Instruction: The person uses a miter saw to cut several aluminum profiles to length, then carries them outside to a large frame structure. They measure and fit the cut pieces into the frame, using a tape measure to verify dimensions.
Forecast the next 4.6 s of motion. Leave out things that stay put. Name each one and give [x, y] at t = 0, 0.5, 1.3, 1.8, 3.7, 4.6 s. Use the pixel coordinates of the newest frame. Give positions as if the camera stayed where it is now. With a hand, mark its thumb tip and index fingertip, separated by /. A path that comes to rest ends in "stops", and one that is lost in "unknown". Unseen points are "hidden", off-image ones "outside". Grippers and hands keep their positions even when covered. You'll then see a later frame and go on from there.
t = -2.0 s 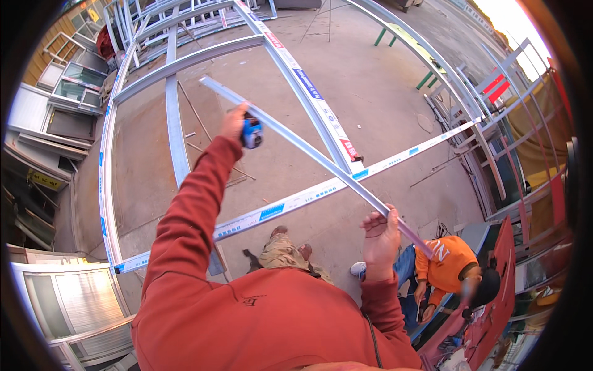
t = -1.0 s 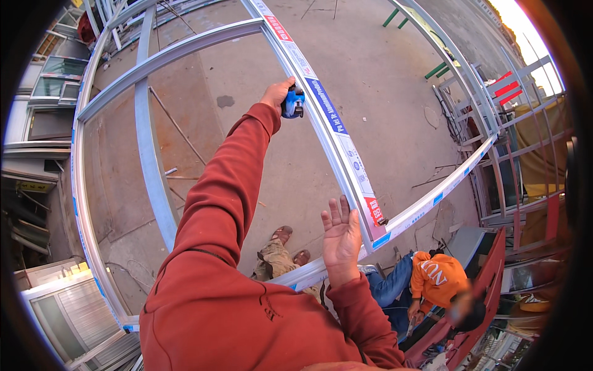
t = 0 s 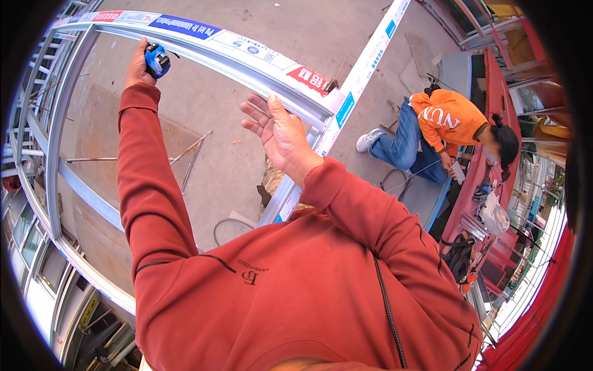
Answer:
blue tape measure: [157, 60] [157, 59] [173, 55] [176, 65] [216, 80] [190, 64]
thin aluminum strip: [221, 68] [223, 64] [208, 56] [226, 69] [237, 69] [204, 54]
left hand: [144, 38]/[151, 38] [144, 37]/[152, 37] [158, 34]/[163, 40] [171, 35]/[177, 45] [198, 48]/[206, 52] [173, 43]/[161, 43]
right hand: [275, 95]/[262, 91] [277, 90]/[262, 88] [292, 88]/[269, 89] [280, 96]/[260, 97] [267, 91]/[261, 92] [276, 90]/[281, 56]

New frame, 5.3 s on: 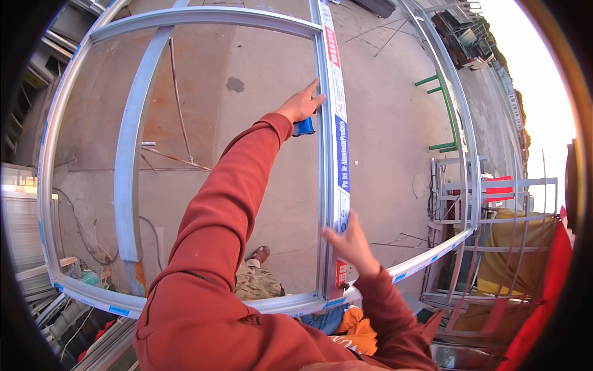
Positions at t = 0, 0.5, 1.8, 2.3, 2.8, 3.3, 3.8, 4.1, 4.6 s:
blue tape measure: [303, 126] [308, 115] [306, 94] [307, 94] [308, 78] [304, 69] [300, 102] [302, 125] [297, 174]
thin aluminum strip: [327, 153] [345, 150] [347, 150] [342, 156] [333, 158] [323, 155] [327, 159] stops
left hand: [322, 99]/[316, 83] [325, 82]/[323, 86] [323, 63]/[324, 85] [326, 63]/[324, 86] [321, 45]/[321, 64] [322, 46]/[313, 61] [325, 73]/[319, 89] [330, 96]/[323, 110] [332, 149]/[323, 158]
right hand: [326, 227]/[344, 211] [318, 62]/[340, 66] [321, 39]/[332, 49] [324, 73]/[339, 77] [325, 78]/[342, 83] [324, 77]/[340, 81] [324, 99]/[341, 103] [327, 110]/[343, 114] [330, 166]/[346, 165]

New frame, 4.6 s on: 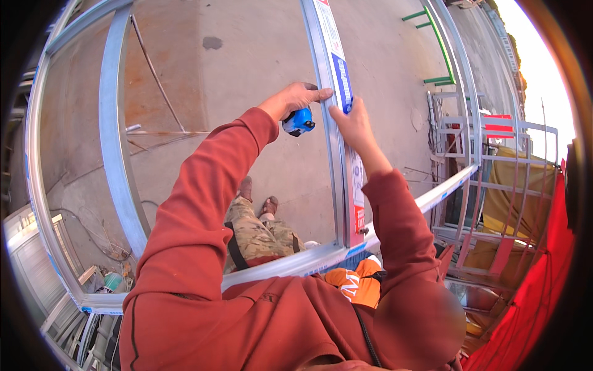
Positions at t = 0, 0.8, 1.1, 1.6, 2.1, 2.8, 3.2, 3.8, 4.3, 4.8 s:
blue tape measure: [297, 122] [304, 192] [305, 222] [299, 228] [243, 260] [207, 264] [221, 186] [261, 66] [289, 5] [288, 6]
thin aluminum strip: [327, 102] [326, 111] [327, 121] [324, 134] [315, 80] [315, 80] [315, 80] [315, 80] [302, 80] [304, 80]
left hand: [333, 91]/[323, 101] [344, 171]/[331, 168] [344, 206]/[333, 198] [340, 221]/[329, 210] [284, 275]/[281, 264] [244, 271]/[242, 265] [209, 285]/[200, 275] [289, 35]/[277, 37] outside outside
right hand: [332, 108]/[348, 105] [343, 186]/[358, 173] [343, 214]/[359, 200] [353, 232]/[366, 216] [314, 256]/[318, 252] [308, 247]/[315, 244] [310, 255]/[316, 241] [322, 88]/[337, 89] [321, 96]/[335, 94] [323, 97]/[336, 96]

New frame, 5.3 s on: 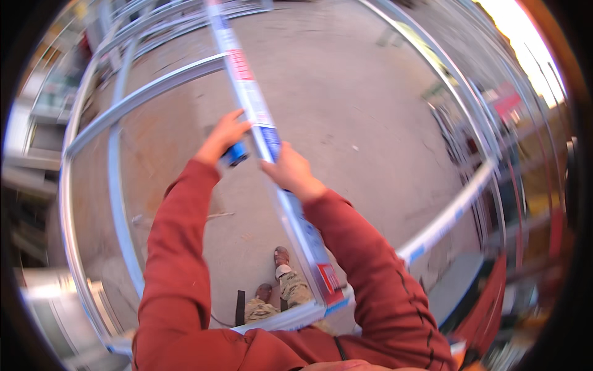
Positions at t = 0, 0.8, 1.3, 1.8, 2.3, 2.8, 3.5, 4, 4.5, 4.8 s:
blue tape measure: [235, 154] [239, 302] [382, 343] [385, 350] outside outside outside outside [119, 366] [89, 335]
thin aluminum strip: hidden hidden hidden hidden hidden outside hidden [105, 321] [81, 273] [77, 262]
left hand: [251, 123]/[246, 112] [246, 281]/[258, 263] [415, 327]/[415, 321] [414, 338]/[413, 332] [388, 365]/[386, 359] outside/[387, 370] outside outside [103, 352]/[103, 349] [78, 318]/[79, 314]
right hand: [264, 163]/[280, 154] [329, 338]/[329, 329] [350, 368]/[347, 365] outside outside outside outside [176, 367]/[162, 351] [121, 318]/[116, 304] [118, 320]/[113, 309]

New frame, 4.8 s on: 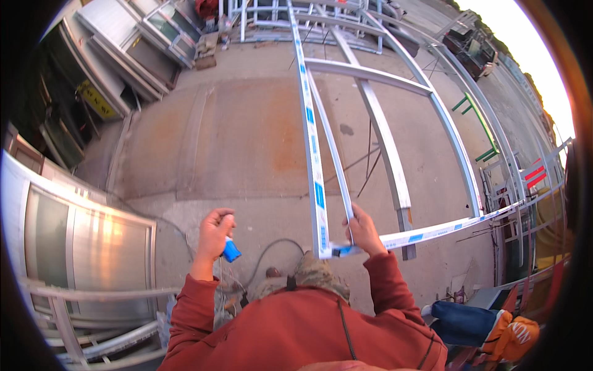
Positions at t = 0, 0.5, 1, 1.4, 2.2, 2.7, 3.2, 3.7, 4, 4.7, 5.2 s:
blue tape measure: [231, 250] [288, 155] [304, 122] [313, 103] [315, 103] [316, 129] [322, 123] [320, 122] [319, 121] [323, 117] [323, 118]
thin aluminum strip: [331, 144] [322, 132] [318, 140] [313, 133] [306, 132] [320, 161] [322, 164] [323, 166] [321, 166] [326, 175] [332, 180]
left hand: [231, 217]/[234, 213] [319, 147]/[324, 141] [321, 133]/[320, 129] [314, 119]/[313, 117] [308, 116]/[309, 116] [317, 156]/[319, 155] [317, 151]/[319, 149] [316, 151]/[319, 146] [316, 150]/[319, 145] [320, 145]/[320, 144] [325, 145]/[325, 144]
right hand: [353, 219]/[344, 209] [343, 225]/[342, 216] [338, 225]/[339, 226] [333, 229]/[334, 233] [320, 225]/[321, 229] [328, 205]/[337, 214] [343, 253]/[341, 266] [339, 254]/[342, 261] [339, 253]/[343, 260] [339, 251]/[340, 257] [346, 253]/[340, 262]

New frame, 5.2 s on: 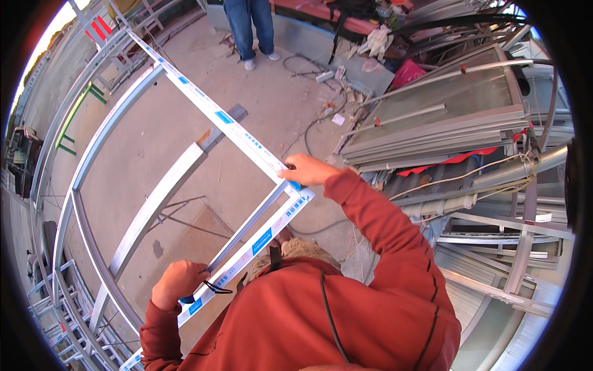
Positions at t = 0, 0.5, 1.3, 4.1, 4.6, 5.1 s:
blue tape measure: [187, 298] [200, 290] [253, 204] hidden hidden [219, 31]
thin aluminum strip: [232, 243] [245, 242] [274, 142] hidden hidden hidden
left hand: [207, 275]/[205, 275] [231, 265]/[226, 262] [273, 170]/[263, 172] unknown
right hand: [282, 176]/[290, 174] [314, 180]/[306, 175] [352, 100]/[344, 106] [236, 40]/[242, 42] [235, 44]/[240, 44] [213, 32]/[219, 33]

